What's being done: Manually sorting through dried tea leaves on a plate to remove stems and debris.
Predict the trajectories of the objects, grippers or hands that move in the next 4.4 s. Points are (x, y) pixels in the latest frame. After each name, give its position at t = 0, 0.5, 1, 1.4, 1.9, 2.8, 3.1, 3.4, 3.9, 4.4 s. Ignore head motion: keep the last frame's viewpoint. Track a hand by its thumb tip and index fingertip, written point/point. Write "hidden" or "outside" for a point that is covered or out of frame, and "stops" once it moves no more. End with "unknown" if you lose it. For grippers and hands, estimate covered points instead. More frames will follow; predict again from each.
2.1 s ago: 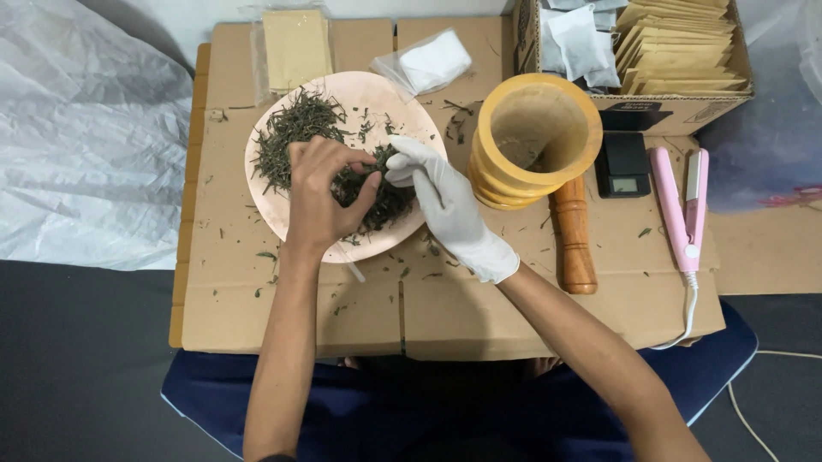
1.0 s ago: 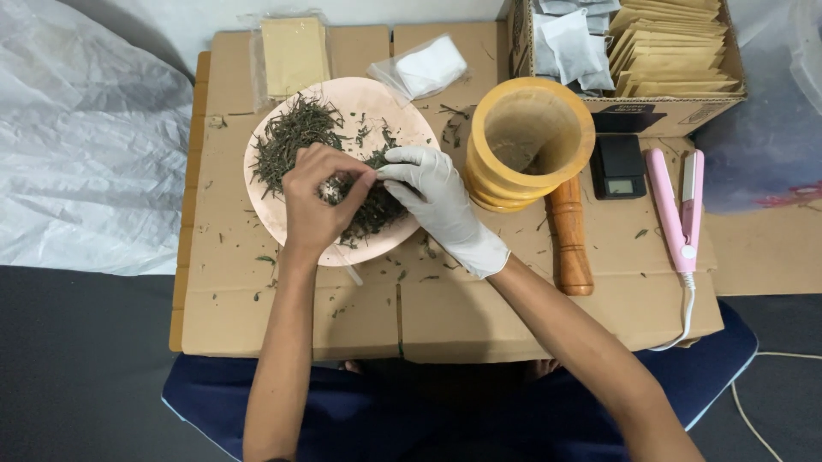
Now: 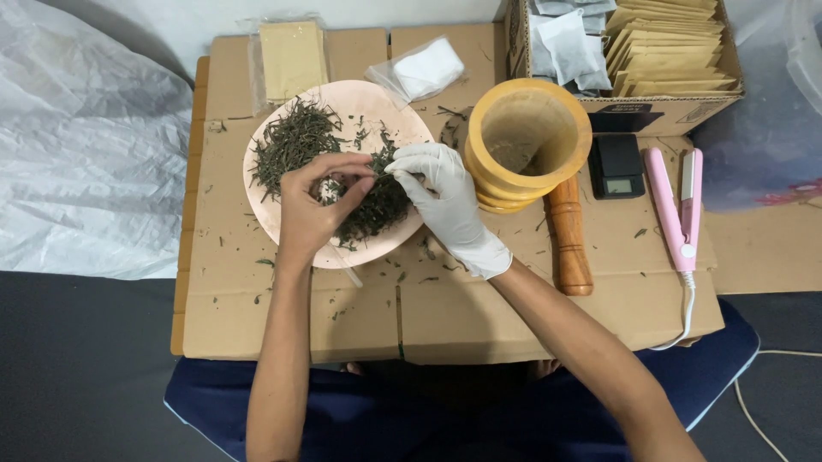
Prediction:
thin dried tea stem: (380, 173) (351, 160) (261, 132) hidden hidden hidden hidden hidden hidden hidden
left hand: (378, 180)/(373, 163) (351, 158)/(342, 142) (261, 139)/(253, 132) (276, 136)/(270, 130) (372, 188)/(363, 158) (367, 171)/(364, 171) (364, 167)/(361, 169) (355, 161)/(355, 162) (376, 174)/(373, 175) (368, 161)/(368, 165)
right hand: (391, 171)/(390, 164) (386, 180)/(386, 171) (390, 177)/(385, 162) (404, 172)/(390, 155) (406, 172)/(387, 153) (383, 188)/(380, 170) stops

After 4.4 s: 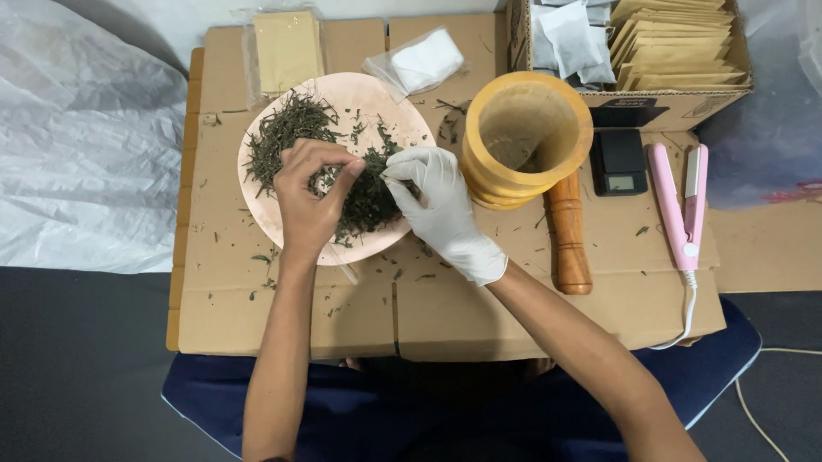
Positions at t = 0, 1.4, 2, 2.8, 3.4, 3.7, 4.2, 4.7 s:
thin dried tea stem: hidden hidden hidden (372, 180) (357, 168) (253, 130) (258, 135) hidden
left hand: (361, 158)/(361, 162) (296, 137)/(283, 120) (356, 179)/(351, 176) (367, 174)/(363, 174) (359, 168)/(354, 171) (253, 132)/(250, 135) (256, 141)/(251, 142) (285, 143)/(294, 144)
right hand: (382, 181)/(385, 174) (410, 174)/(382, 141) (411, 176)/(383, 142) (376, 185)/(375, 182) (383, 185)/(376, 172) (369, 210)/(378, 193) (374, 203)/(382, 198) (372, 198)/(383, 199)

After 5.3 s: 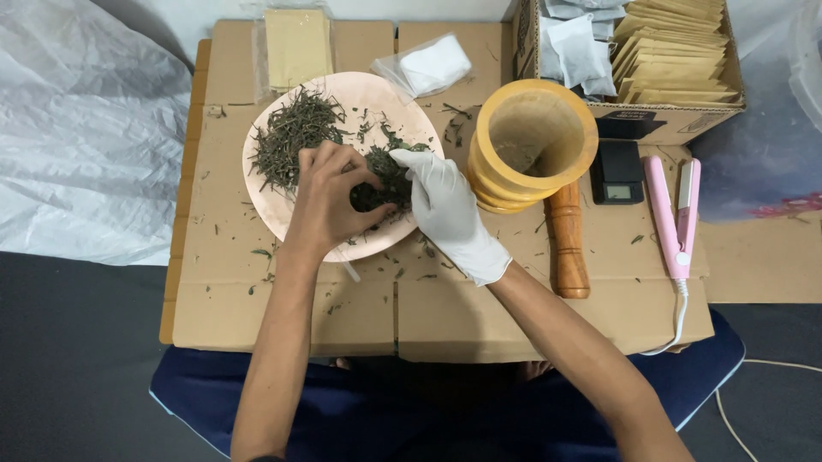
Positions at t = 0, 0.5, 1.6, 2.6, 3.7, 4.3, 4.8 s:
left hand: (386, 206)/(374, 193) (376, 188)/(369, 187) (351, 158)/(349, 163) (276, 130)/(274, 134) (314, 137)/(310, 143) (323, 139)/(319, 146) (368, 164)/(360, 173)
right hand: (410, 175)/(389, 154) (412, 173)/(391, 152) (409, 167)/(393, 152) (413, 182)/(395, 174) (365, 220)/(370, 210) (364, 209)/(384, 208) (378, 180)/(383, 178)

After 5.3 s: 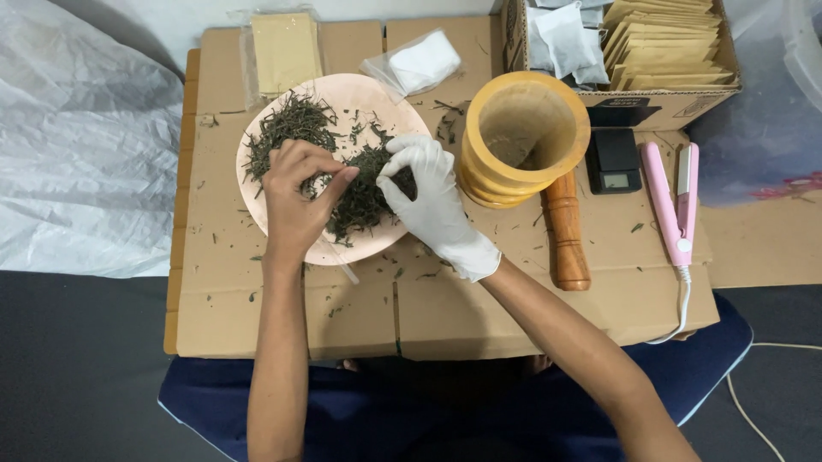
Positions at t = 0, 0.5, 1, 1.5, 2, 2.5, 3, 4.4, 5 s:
left hand: (356, 167)/(346, 175) (363, 174)/(353, 178) (364, 175)/(355, 179) (374, 182)/(368, 170) (374, 187)/(372, 182) (369, 179)/(370, 167) (376, 189)/(372, 184) (295, 146)/(277, 122) (319, 151)/(310, 129)
right hand: (377, 180)/(385, 172) (375, 181)/(372, 176) (374, 188)/(372, 184) (377, 189)/(383, 184) (376, 189)/(385, 182) (385, 175)/(389, 166) (380, 184)/(386, 171) (376, 191)/(378, 136) (411, 191)/(384, 146)

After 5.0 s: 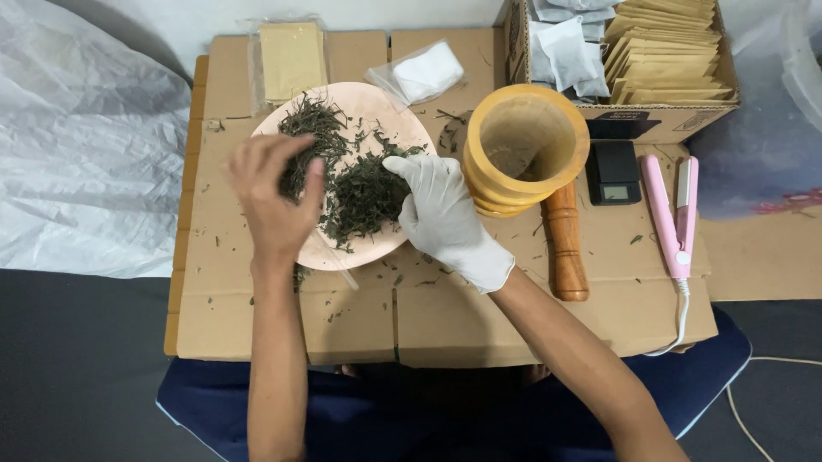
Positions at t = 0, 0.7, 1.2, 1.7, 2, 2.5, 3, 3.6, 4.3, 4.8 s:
thin dried tea stem: hidden hidden hidden (379, 184) (281, 143) (271, 141) hidden hidden hidden hidden
left hand: (322, 160)/(314, 138) (373, 202)/(366, 173) (386, 201)/(376, 174) (372, 181)/(370, 179) (279, 142)/(277, 146) (274, 145)/(268, 149) (276, 143)/(276, 142) (291, 148)/(289, 152) (361, 180)/(352, 188) (346, 169)/(342, 178)
right hand: (412, 200)/(386, 156) (393, 203)/(376, 168) (381, 195)/(380, 191) (383, 185)/(379, 175) (398, 189)/(381, 173) (383, 214)/(390, 210) (387, 202)/(382, 195) (360, 230)/(355, 219) (369, 190)/(370, 184) (378, 191)/(378, 182)

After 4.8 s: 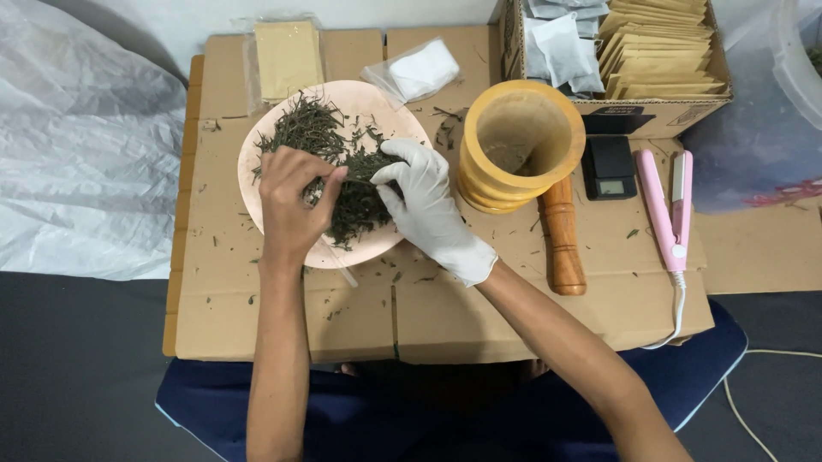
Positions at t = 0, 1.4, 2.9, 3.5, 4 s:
thin dried tea stem: (358, 178) (364, 185) (254, 140) hidden hidden
left hand: (344, 167)/(339, 176) (358, 171)/(355, 175) (253, 144)/(250, 147) (328, 154)/(325, 160) (371, 185)/(363, 192)
right hand: (376, 189)/(376, 180) (373, 193)/(377, 186) (404, 196)/(383, 167) (369, 211)/(375, 206) (377, 196)/(377, 190)

